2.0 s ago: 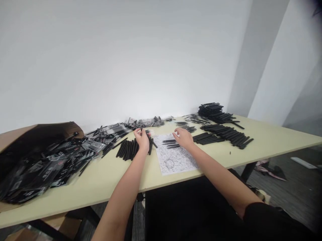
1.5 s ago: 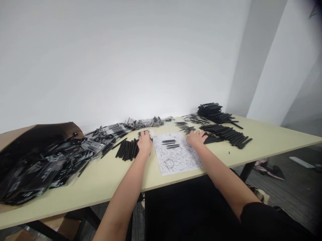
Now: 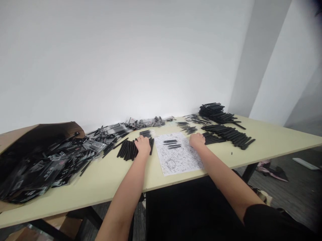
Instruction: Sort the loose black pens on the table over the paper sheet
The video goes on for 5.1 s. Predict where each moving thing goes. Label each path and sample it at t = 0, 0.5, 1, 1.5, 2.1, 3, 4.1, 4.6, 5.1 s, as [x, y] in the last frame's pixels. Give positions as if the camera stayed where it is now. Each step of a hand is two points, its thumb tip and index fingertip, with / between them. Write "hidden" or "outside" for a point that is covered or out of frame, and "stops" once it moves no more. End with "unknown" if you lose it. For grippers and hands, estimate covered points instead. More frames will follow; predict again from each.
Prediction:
right hand: [193, 139]/[194, 137] [194, 139]/[193, 136] [193, 138]/[192, 137] [192, 136]/[191, 136] [191, 137]/[191, 138] [191, 136]/[195, 136] [189, 137]/[195, 136] [192, 139]/[190, 139] [190, 138]/[188, 139]

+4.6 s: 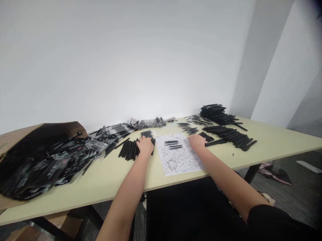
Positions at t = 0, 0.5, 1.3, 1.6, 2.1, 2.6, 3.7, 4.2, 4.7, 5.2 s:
right hand: [193, 139]/[191, 139] [191, 139]/[189, 140] [179, 140]/[191, 135] [185, 138]/[191, 137] [190, 136]/[198, 134] [188, 137]/[196, 132] [188, 138]/[198, 134] [190, 139]/[194, 138] [190, 141]/[191, 140] [197, 137]/[195, 137]

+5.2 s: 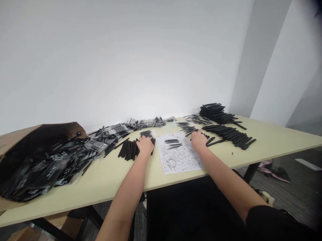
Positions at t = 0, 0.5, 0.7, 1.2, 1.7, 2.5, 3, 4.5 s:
black pen: hidden hidden hidden [192, 121] [169, 125] [165, 137] stops
left hand: [150, 142]/[148, 141] [150, 142]/[148, 141] [150, 142]/[148, 141] [150, 141]/[148, 140] [157, 139]/[153, 124] [160, 139]/[160, 128] [161, 140]/[161, 128] [163, 138]/[162, 136]
right hand: [196, 136]/[195, 136] [197, 134]/[196, 135] [198, 134]/[197, 133] [193, 132]/[190, 123] [178, 135]/[170, 129] [170, 142]/[162, 138] [169, 142]/[163, 138] [174, 133]/[173, 137]

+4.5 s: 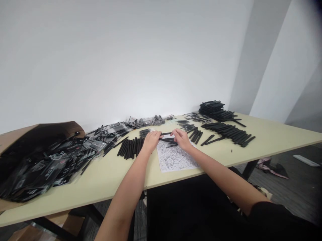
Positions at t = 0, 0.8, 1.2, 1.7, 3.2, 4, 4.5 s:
black pen: [166, 134] [166, 133] [166, 135] [166, 134] [168, 140] stops
right hand: [173, 131]/[172, 135] [172, 132]/[173, 132] [170, 135]/[169, 133] [171, 134]/[170, 133] [171, 137]/[166, 128] [173, 138]/[171, 140] [168, 138]/[169, 124]

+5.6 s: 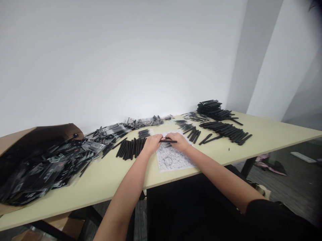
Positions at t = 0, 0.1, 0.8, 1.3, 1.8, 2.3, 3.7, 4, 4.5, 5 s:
right hand: [167, 139]/[167, 140] [169, 138]/[167, 140] [167, 140]/[163, 136] [168, 139]/[167, 140] [168, 139]/[165, 139] [169, 138]/[168, 139] [169, 135]/[173, 135] [170, 133]/[173, 135] [173, 131]/[175, 136] [175, 130]/[176, 136]

